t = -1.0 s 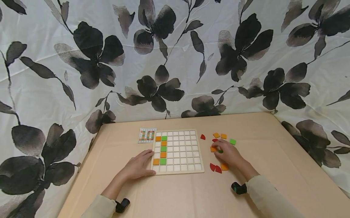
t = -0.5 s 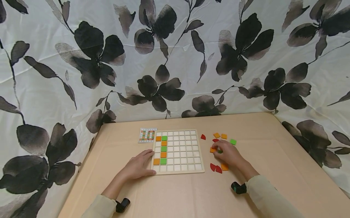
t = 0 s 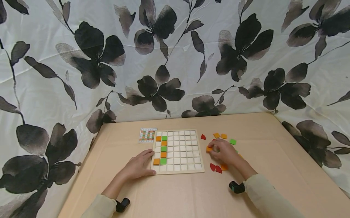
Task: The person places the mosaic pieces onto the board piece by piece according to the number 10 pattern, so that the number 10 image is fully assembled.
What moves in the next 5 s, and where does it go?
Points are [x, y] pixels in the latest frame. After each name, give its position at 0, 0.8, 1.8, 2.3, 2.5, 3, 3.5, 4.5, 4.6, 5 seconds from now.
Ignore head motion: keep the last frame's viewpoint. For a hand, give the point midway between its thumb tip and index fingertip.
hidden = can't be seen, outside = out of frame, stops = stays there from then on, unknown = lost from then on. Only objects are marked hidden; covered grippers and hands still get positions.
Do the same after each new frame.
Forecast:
orange square tile: [209, 150] [200, 149] [183, 155] [174, 158] [172, 160] stops
right hand: [209, 151] [199, 151] [181, 157] [173, 160] [171, 161] [169, 162] [170, 160] [187, 153] [190, 152] [199, 150]

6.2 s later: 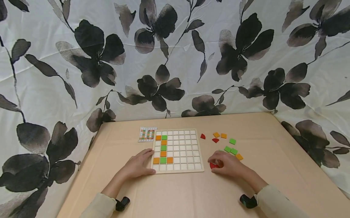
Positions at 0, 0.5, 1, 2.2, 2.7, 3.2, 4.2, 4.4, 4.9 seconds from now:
red quarter-circle tile: [212, 165] [209, 162] [208, 161] [199, 154] [192, 149] [184, 145] [177, 139] stops
right hand: [209, 168] [206, 165] [207, 164] [199, 155] [191, 151] [184, 147] [177, 140] stops

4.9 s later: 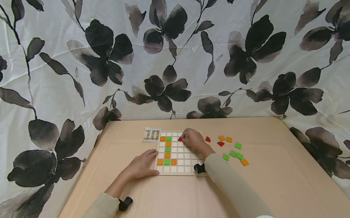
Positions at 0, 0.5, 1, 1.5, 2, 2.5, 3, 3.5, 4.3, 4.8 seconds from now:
orange square tile: [221, 138] [221, 138] [221, 138] [221, 138] [221, 138] [221, 138] [222, 138] [220, 138] [211, 137] [203, 137]
right hand: [181, 140] [182, 141] [189, 139] [201, 140] [213, 139] [221, 140] [221, 139] [220, 139] [210, 138] [202, 137]

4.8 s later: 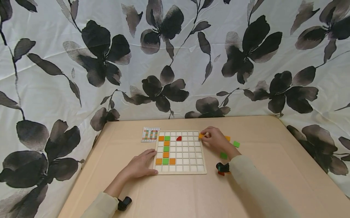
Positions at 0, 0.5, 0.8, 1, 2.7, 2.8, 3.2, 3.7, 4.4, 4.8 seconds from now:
orange square tile: [201, 136] [194, 138] [191, 139] [190, 139] [185, 139] stops
right hand: [200, 137] [193, 138] [190, 139] [189, 140] [190, 137] [193, 137] [201, 139] [211, 141] [215, 145] [214, 145]

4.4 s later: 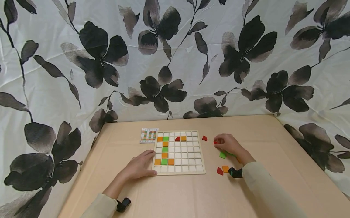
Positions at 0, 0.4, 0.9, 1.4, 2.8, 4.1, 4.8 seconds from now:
red quarter-circle tile: [217, 142] [214, 143] [214, 143] [209, 141] [189, 139] stops
right hand: [214, 144] [212, 144] [211, 146] [207, 143] [187, 141] [200, 139] [214, 141]

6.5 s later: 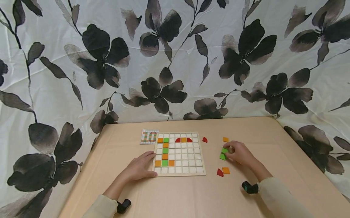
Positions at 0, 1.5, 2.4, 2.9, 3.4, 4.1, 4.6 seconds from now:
green square tile: [225, 151] [194, 144] [190, 144] stops
right hand: [224, 152] [192, 145] [188, 145] [193, 143] [203, 145] [218, 152] [222, 157]

